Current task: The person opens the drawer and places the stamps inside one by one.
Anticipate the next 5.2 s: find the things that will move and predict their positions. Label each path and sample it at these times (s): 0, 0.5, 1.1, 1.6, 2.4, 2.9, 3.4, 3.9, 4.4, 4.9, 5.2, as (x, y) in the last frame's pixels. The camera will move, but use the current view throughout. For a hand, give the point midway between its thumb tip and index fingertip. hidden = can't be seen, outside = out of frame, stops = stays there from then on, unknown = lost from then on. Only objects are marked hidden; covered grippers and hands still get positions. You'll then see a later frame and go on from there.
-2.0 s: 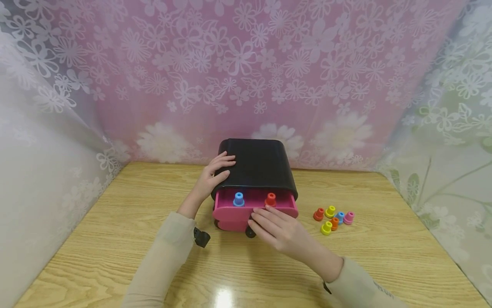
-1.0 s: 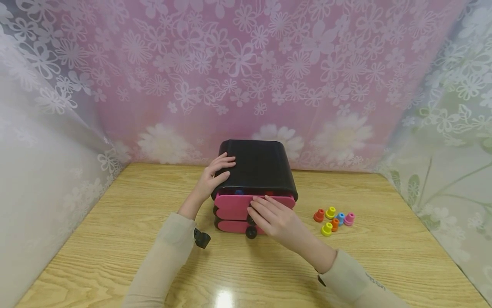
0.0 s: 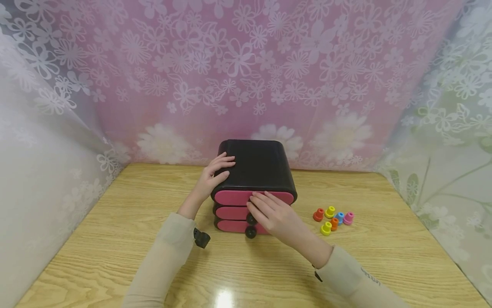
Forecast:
pink drawer with black knob: (245, 213) (245, 213) (245, 213) (248, 213) (249, 213) (249, 213) (251, 217) (252, 223) (252, 227) stops
right hand: (257, 206) (259, 213) (257, 225) (256, 225) (256, 219) (256, 220) (255, 230) (255, 243) (255, 256) stops

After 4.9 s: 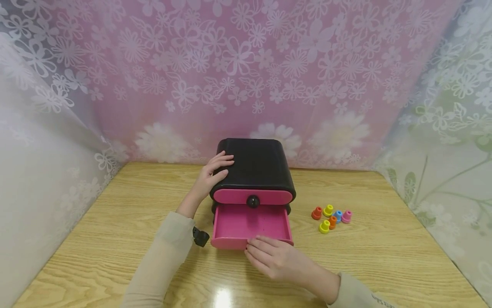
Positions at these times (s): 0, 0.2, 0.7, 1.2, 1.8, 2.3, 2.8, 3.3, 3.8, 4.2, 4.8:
right hand: (255, 256) (254, 257) (254, 261) (254, 259) (266, 247) (280, 239) (295, 231) (309, 225) (323, 219) (333, 219) (348, 213)

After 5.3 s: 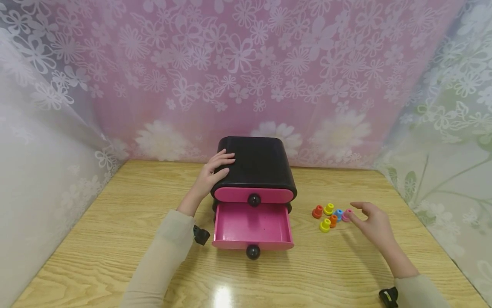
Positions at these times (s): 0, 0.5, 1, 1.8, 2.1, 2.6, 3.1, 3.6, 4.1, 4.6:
pink stamp: (347, 216) (347, 216) (346, 215) (346, 215) (347, 215) (348, 214) (348, 212) (338, 215) (321, 219) (303, 222)
right hand: (354, 209) (354, 208) (353, 212) (352, 214) (352, 214) (353, 212) (354, 211) (341, 214) (326, 220) (307, 222)

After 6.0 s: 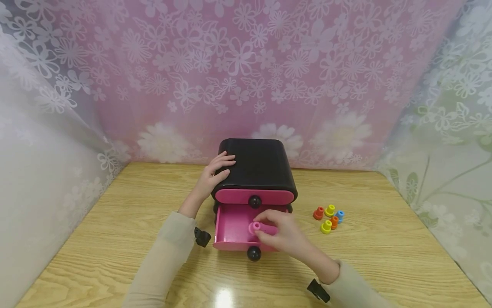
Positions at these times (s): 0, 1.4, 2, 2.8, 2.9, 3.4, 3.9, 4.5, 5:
pink stamp: (254, 228) (239, 230) stops
right hand: (259, 228) (243, 229) (243, 231) (248, 227) (250, 226) (268, 223) (292, 218) (316, 217) (337, 215)

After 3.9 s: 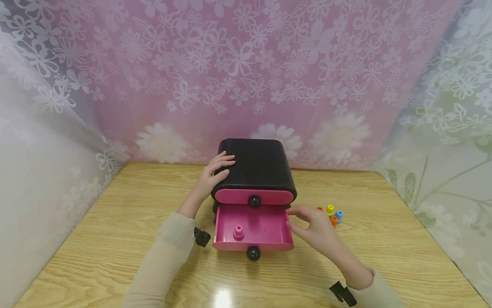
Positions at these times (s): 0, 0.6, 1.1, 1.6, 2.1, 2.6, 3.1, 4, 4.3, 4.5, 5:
blue stamp: (339, 216) (339, 216) (339, 216) (339, 216) (339, 216) (339, 216) (339, 216) (341, 210) (339, 209) (334, 212) (314, 222)
right hand: (292, 218) (315, 217) (335, 215) (343, 213) (347, 211) (345, 214) (343, 216) (346, 210) (344, 208) (339, 212) (320, 223)

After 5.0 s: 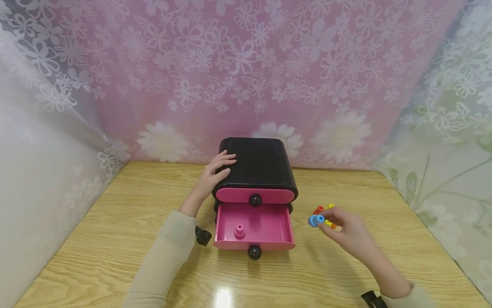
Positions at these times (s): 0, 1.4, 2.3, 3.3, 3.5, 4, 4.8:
blue stamp: (316, 221) (276, 225) (272, 226) (271, 229) stops
right hand: (322, 223) (281, 226) (277, 227) (276, 229) (276, 229) (274, 231) (255, 265)

